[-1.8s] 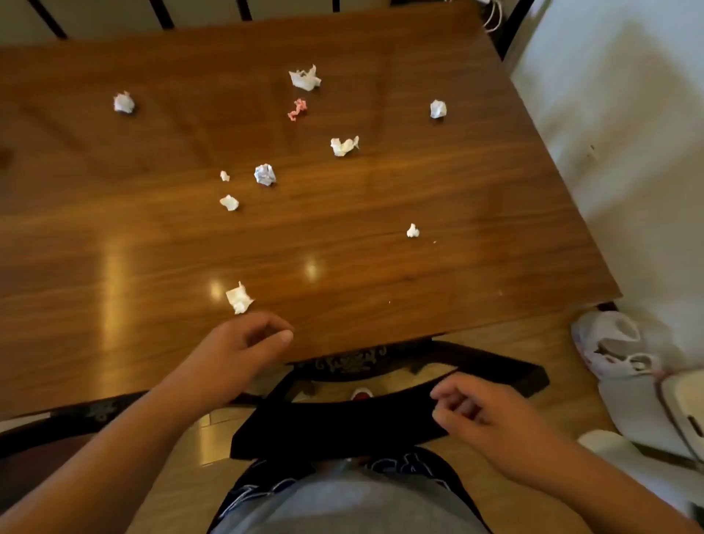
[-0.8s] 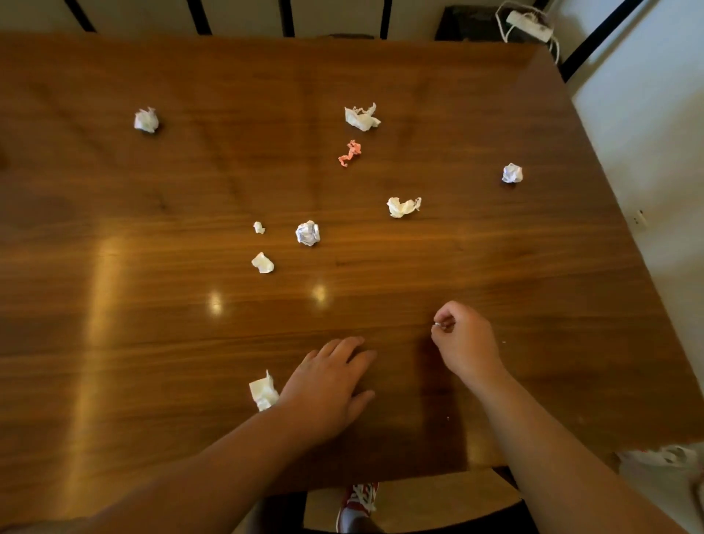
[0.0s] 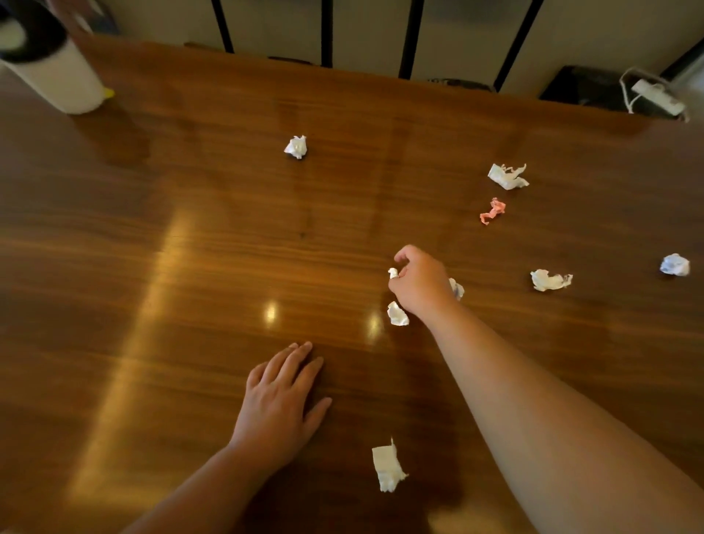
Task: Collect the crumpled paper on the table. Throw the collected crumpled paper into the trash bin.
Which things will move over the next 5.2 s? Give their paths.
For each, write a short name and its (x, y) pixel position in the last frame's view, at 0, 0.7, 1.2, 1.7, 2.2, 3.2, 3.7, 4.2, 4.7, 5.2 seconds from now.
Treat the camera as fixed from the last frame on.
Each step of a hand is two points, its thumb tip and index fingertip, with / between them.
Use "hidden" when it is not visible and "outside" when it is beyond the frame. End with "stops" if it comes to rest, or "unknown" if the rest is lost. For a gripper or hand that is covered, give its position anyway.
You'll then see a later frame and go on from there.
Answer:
white crumpled paper scrap: (397, 314) (393, 317) (402, 329) (470, 413) (541, 486) (670, 433) (676, 452) outside outside outside
flat cream tissue piece: (388, 467) (388, 467) (388, 467) (388, 467) (397, 480) (547, 301) (533, 400) outside outside outside
elongated crumpled cream tissue: (550, 281) (550, 281) (550, 281) (550, 281) (550, 281) (560, 282) (555, 311) hidden hidden hidden
left hand: (330, 400)/(320, 361) (327, 400)/(320, 362) (326, 400)/(318, 363) (338, 424)/(333, 387) (410, 511)/(401, 448) (564, 307)/(547, 301) (553, 319)/(551, 304) outside outside unknown
right hand: (395, 280)/(392, 259) (397, 312)/(393, 308) (399, 329)/(393, 322) (461, 379)/(453, 393) (541, 450)/(517, 448) (662, 402)/(638, 405) (669, 419)/(645, 423) outside outside outside

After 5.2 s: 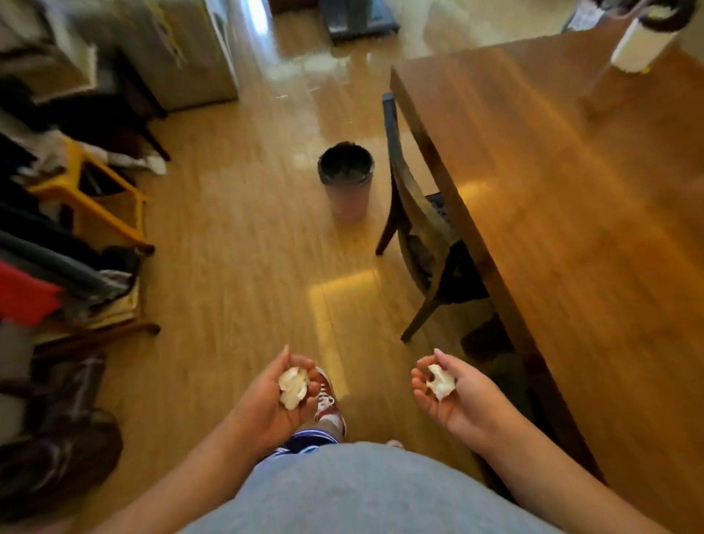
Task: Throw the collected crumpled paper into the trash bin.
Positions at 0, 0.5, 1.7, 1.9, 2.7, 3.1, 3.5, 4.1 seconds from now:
white crumpled paper scrap: (441, 381) (224, 261) (221, 85) (206, 63) (272, 22) outside outside outside
flat cream tissue piece: (293, 388) (128, 357) (129, 121) (128, 103) outside outside outside outside
left hand: (295, 348)/(311, 367) (127, 332)/(134, 328) (127, 107)/(133, 98) (126, 92)/(131, 82) outside outside outside outside
right hand: (433, 351)/(416, 365) (211, 248)/(206, 258) (215, 80)/(209, 81) (201, 60)/(195, 59) (271, 21)/(265, 20) outside outside outside

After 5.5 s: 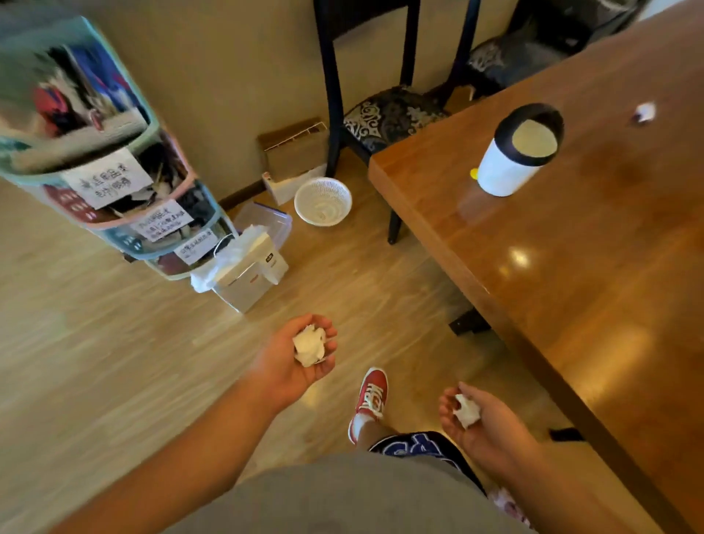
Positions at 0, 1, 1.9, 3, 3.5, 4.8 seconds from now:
white crumpled paper scrap: (466, 411) (501, 216) hidden hidden hidden hidden
flat cream tissue piece: (309, 345) (385, 139) (466, 126) hidden hidden hidden
left hand: (315, 318)/(328, 324) (398, 130)/(406, 132) (487, 126)/(492, 127) (424, 228)/(419, 230) (397, 278)/(391, 269) outside
right hand: (453, 384)/(444, 393) (506, 202)/(496, 199) (585, 192)/(578, 204) (475, 279)/(471, 282) (368, 409)/(358, 411) outside

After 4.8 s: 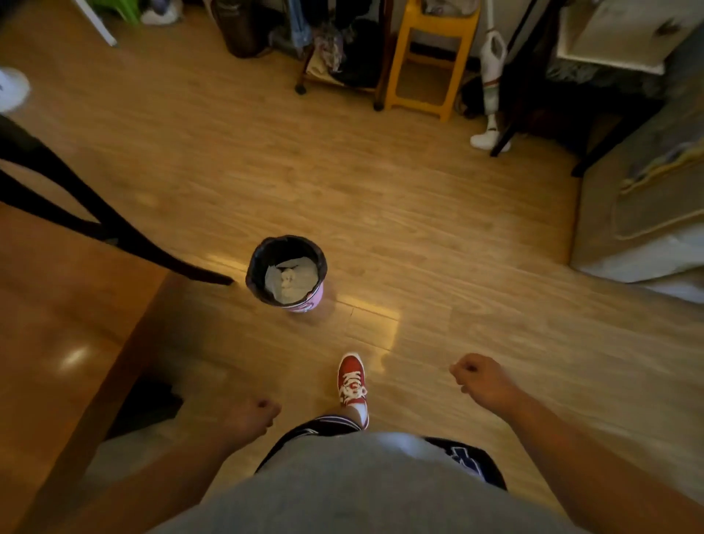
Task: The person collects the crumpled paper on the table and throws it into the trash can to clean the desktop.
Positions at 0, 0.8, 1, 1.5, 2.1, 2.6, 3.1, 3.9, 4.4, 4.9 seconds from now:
left hand: (276, 407)/(272, 419) (374, 201)/(371, 214) (351, 207)/(350, 219) (290, 165)/(296, 173) (246, 34)/(252, 42) (201, 87)/(206, 90) (93, 33)/(100, 38) (7, 43)/(17, 46) outside outside
right hand: (451, 366)/(455, 379) (518, 202)/(531, 203) (473, 146)/(486, 148) (396, 70)/(405, 71) (360, 13)/(366, 6) outside outside outside outside outside

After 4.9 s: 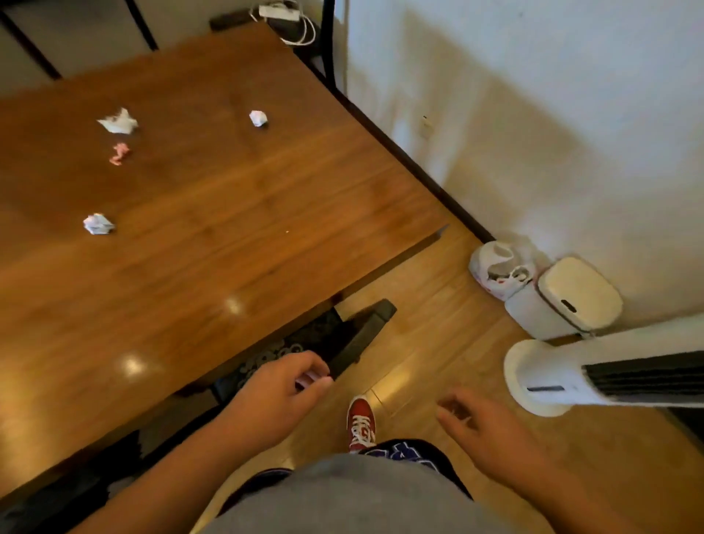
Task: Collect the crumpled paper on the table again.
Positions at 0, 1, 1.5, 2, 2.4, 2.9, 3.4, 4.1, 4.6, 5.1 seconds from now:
twisted pink paper scrap: (119, 153) (119, 153) (119, 153) (136, 155) hidden hidden hidden (62, 235) (167, 217) (179, 216)
large crumpled cream tissue: (119, 122) (119, 122) (119, 122) (119, 122) (119, 122) (147, 131) (85, 141) (83, 243) (182, 226) (193, 225)
white crumpled paper ball: (257, 118) (257, 118) (257, 118) (257, 118) (257, 118) (257, 118) (257, 118) (257, 118) (257, 118) (252, 141)
left hand: (331, 377)/(335, 374) (143, 286)/(129, 268) (107, 170)/(98, 148) (137, 154)/(134, 146) (110, 117)/(106, 128) (139, 120)/(134, 119) (71, 111)/(73, 120) (47, 215)/(62, 211) (159, 201)/(175, 198) (171, 199)/(188, 196)
right hand: (433, 411)/(432, 409) (167, 241)/(176, 215) (172, 244)/(185, 223) (168, 242)/(182, 222) (171, 249)/(181, 224) (174, 251)/(182, 224) (167, 242)/(179, 220) (170, 237)/(182, 216) (247, 134)/(250, 112) (247, 146)/(245, 140)

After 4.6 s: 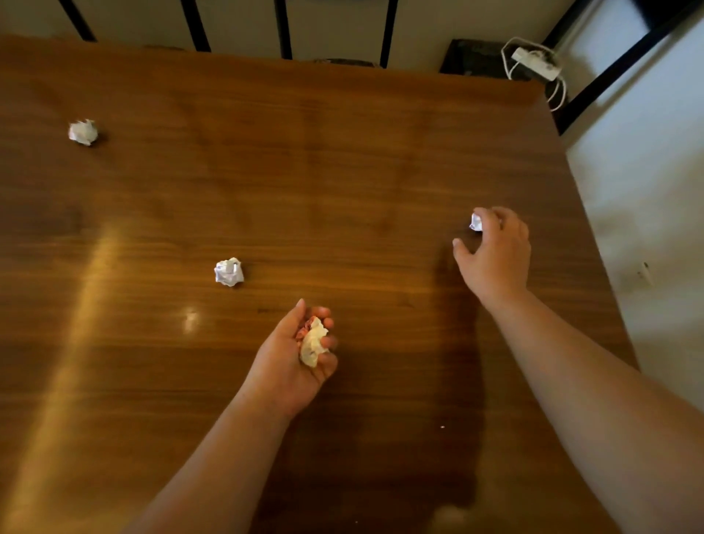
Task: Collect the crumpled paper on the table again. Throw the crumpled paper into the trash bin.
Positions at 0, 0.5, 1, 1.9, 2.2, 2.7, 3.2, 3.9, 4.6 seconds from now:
twisted pink paper scrap: (305, 328) (321, 339) outside hidden hidden hidden hidden hidden hidden
large crumpled cream tissue: (313, 342) (329, 352) outside hidden hidden hidden hidden hidden hidden
white crumpled paper ball: (477, 221) (454, 247) outside hidden hidden hidden hidden outside outside
left hand: (307, 300)/(329, 312) (323, 309)/(347, 321) outside unknown
right hand: (456, 240)/(477, 213) (445, 251)/(445, 239) outside unknown

